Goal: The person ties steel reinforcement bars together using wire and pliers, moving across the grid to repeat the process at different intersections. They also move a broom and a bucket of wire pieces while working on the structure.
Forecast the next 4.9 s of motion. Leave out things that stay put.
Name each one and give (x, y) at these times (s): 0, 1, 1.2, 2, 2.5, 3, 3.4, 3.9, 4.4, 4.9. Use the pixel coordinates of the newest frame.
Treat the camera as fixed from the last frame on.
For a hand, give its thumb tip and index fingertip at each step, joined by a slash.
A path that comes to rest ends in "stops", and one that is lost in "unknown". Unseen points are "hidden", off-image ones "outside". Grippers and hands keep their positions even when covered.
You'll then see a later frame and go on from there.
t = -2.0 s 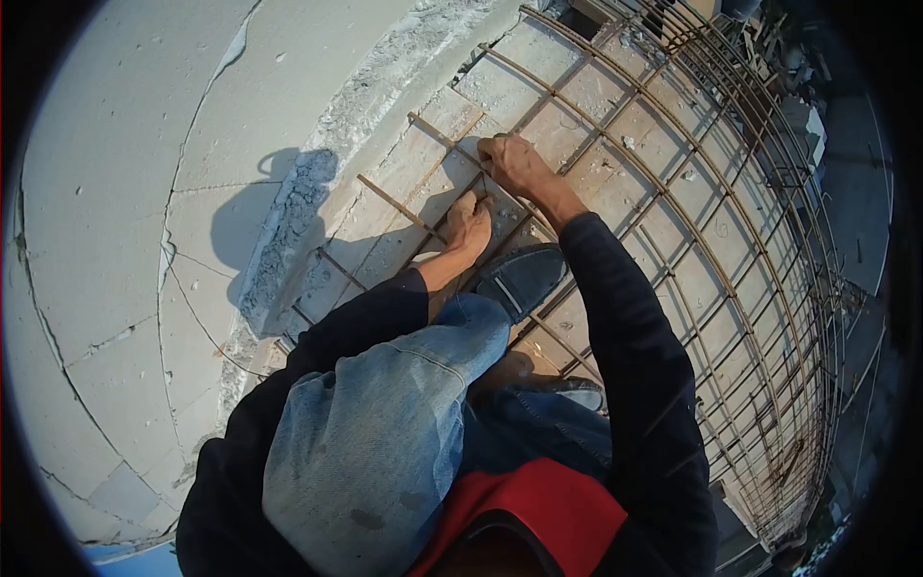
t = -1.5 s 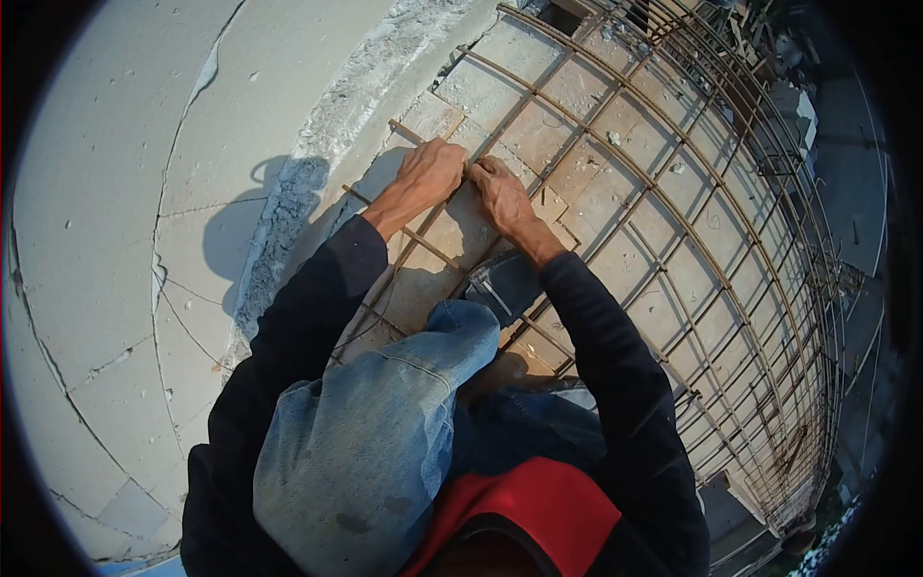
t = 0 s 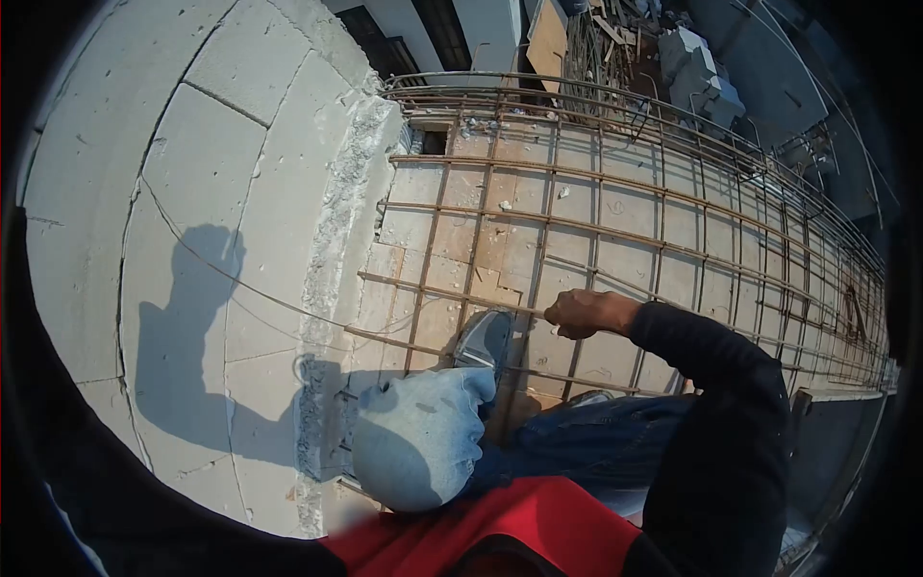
pliers with orange-banded handles: hidden (708, 355) (650, 298) (420, 277) (403, 280) (429, 288) (434, 279) (451, 279) (414, 274) (437, 261)
length of thin tie wire: (252, 290) (420, 250) (448, 248) (443, 282) (442, 284) (431, 302) (465, 254) hidden hidden hidden
left hand: (197, 54)/(201, 39) (470, 418)/(470, 428) (432, 341)/(441, 350) (423, 294)/(428, 291) (421, 290)/(427, 292) (447, 309)/(405, 281) (457, 287)/(439, 263) (456, 289)/(451, 265) (420, 283)/(421, 281) (450, 278)/(447, 273)
right hand: (563, 331)/(562, 319) (693, 370)/(699, 371) (661, 321)/(663, 313) (431, 279)/(433, 272) (404, 284)/(415, 277) (436, 292)/(438, 286) (439, 301)/(436, 270) (467, 279)/(464, 266) (428, 267)/(409, 245) (444, 273)/(453, 257)

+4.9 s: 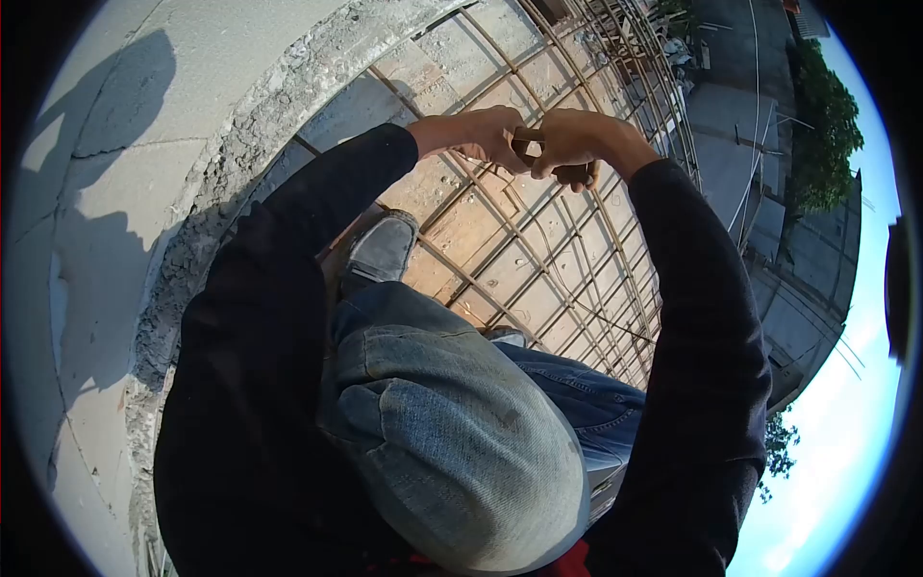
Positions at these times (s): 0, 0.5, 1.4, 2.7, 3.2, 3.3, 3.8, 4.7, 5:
pliers with orange-banded handles: (526, 146) (536, 141) (540, 136) (554, 187) (602, 239) (598, 250) (631, 297) (561, 249) (573, 248)
length of thin tie wire: hidden hidden hidden (530, 174) (601, 273) (609, 290) (560, 364) (563, 323) (573, 275)
left hand: (522, 173)/(513, 161) (540, 169)/(537, 137) (534, 168)/(528, 154) (533, 141)/(531, 150) (607, 216)/(599, 214) (603, 222)/(601, 218) (591, 232)/(576, 238) (603, 167)/(607, 165) unknown
right hand: (546, 176)/(553, 163) (551, 156)/(559, 168) (543, 161)/(549, 146) (581, 239)/(547, 240) (619, 324)/(606, 308) (626, 335)/(614, 318) (605, 323)/(597, 310) (549, 271)/(560, 263) (657, 258)/(672, 249)

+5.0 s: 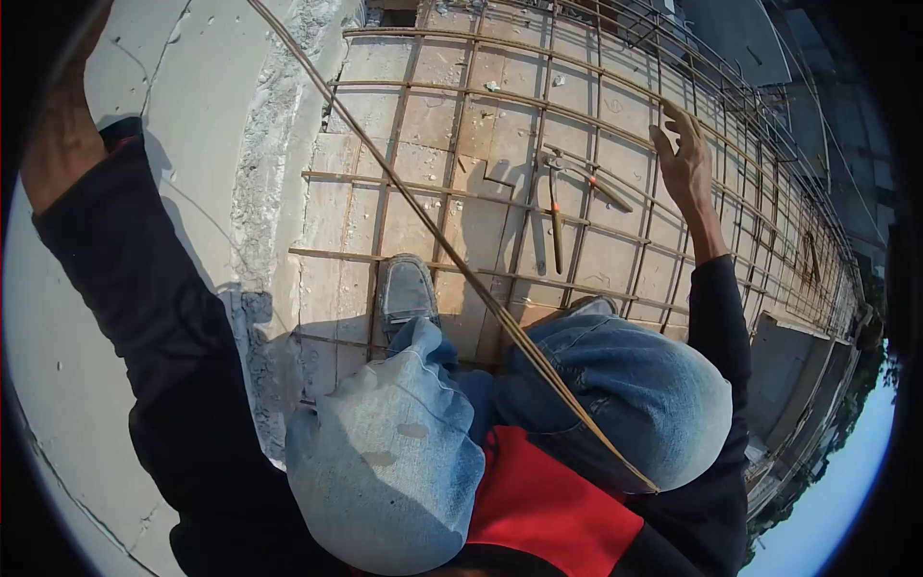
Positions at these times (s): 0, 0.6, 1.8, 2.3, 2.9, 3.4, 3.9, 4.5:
length of thin tie wire: (440, 238) (318, 180) (474, 233) (453, 218) (449, 200) (445, 200) (445, 204) (449, 195)
right hand: (656, 132)/(666, 108) (550, 76)/(519, 49) (481, 215)/(485, 218) (460, 209)/(462, 209) (449, 163)/(451, 160) (439, 170)/(444, 164) (444, 181)/(440, 175) (458, 194)/(460, 187)

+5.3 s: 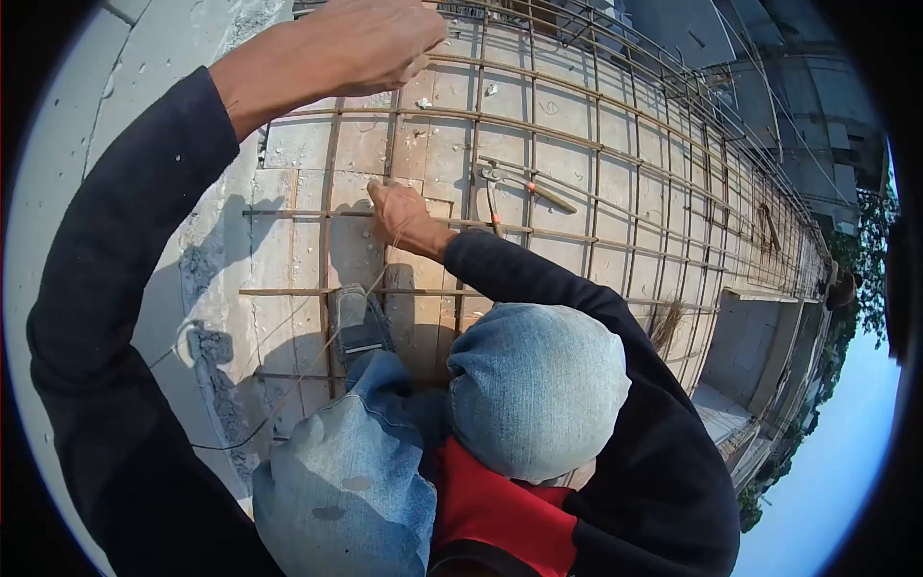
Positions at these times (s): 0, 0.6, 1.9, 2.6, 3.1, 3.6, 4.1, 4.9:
pliers with orange-banded handles: (513, 196) (513, 196) (470, 206) (405, 227) (405, 230) (404, 207) (425, 184) (411, 181)
length of thin tie wire: (378, 274) hidden (400, 226) (399, 238) hidden hidden hidden hidden
right hand: (381, 208)/(383, 205) (521, 164)/(531, 153) (495, 235)/(493, 214) (441, 229)/(434, 222) (435, 238)/(435, 219) (419, 189)/(407, 167) (450, 172)/(455, 172) (436, 170)/(412, 157)

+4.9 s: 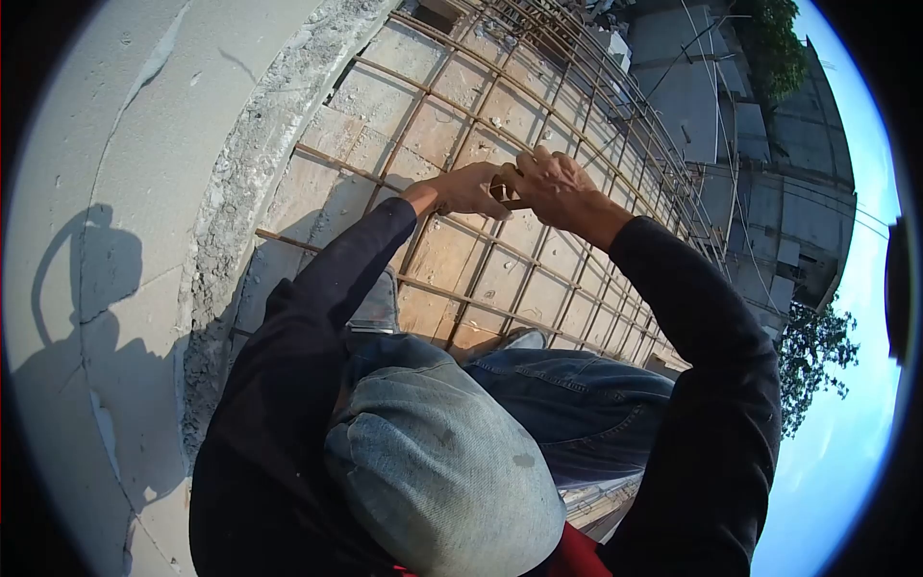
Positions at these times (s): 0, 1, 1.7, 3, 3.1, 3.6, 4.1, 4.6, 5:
pliers with orange-banded handles: (505, 193) (505, 223) (461, 233) (587, 265) (601, 263) (788, 295) (745, 492) outside outside
length of thin tie wire: hidden (446, 232) (488, 257) (456, 240) (473, 233) hidden hidden hidden hidden
left hand: (507, 220)/(505, 207) (466, 224)/(462, 233) (479, 191)/(481, 170) (493, 159)/(491, 158) (507, 125)/(505, 125) (779, 248)/(763, 235) (810, 423)/(802, 417) (758, 575)/(762, 567) outside
right hand: (528, 194)/(511, 174) (555, 252)/(551, 263) (519, 286)/(514, 292) (577, 318)/(571, 303) (591, 315)/(584, 294) (762, 347)/(765, 321) (753, 516)/(743, 511) outside outside

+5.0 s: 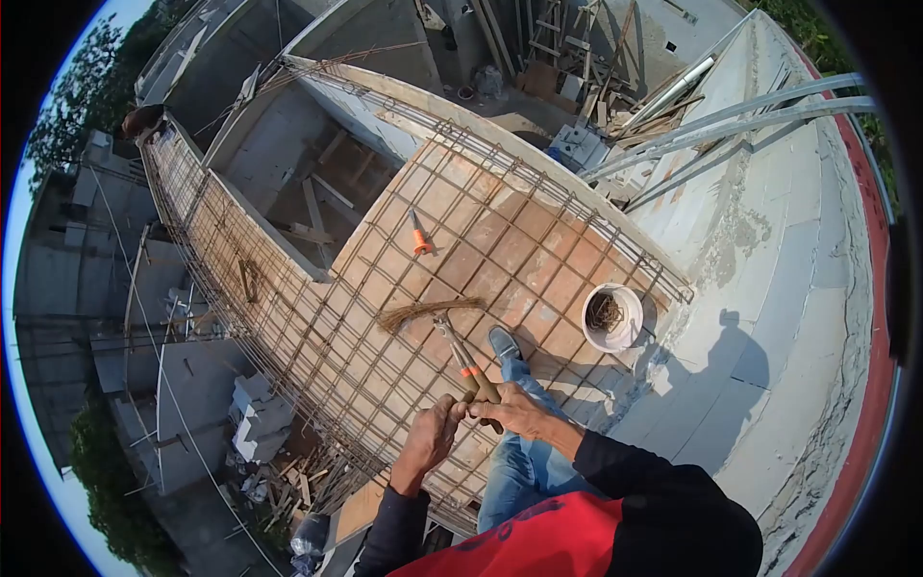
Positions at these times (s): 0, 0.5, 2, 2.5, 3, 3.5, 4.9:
pliers with orange-banded handles: (469, 371) (545, 327) (641, 284) (608, 278) (536, 256) (397, 265) (409, 331)
white bucket of wire pieces: (611, 317) (611, 317) (611, 317) (601, 314) (519, 290) (361, 264) (349, 375)
left hand: (463, 407)/(452, 416) (516, 382)/(516, 376) (517, 406)/(516, 410) (507, 420)/(509, 419) (509, 420)/(507, 419) (474, 417)/(473, 417) (458, 422)/(460, 419)
right hand: (471, 409)/(471, 410) (550, 351)/(552, 356) (620, 306)/(625, 296) (615, 295)/(615, 283) (542, 272)/(543, 271) (387, 269)/(391, 267) (398, 329)/(402, 336)

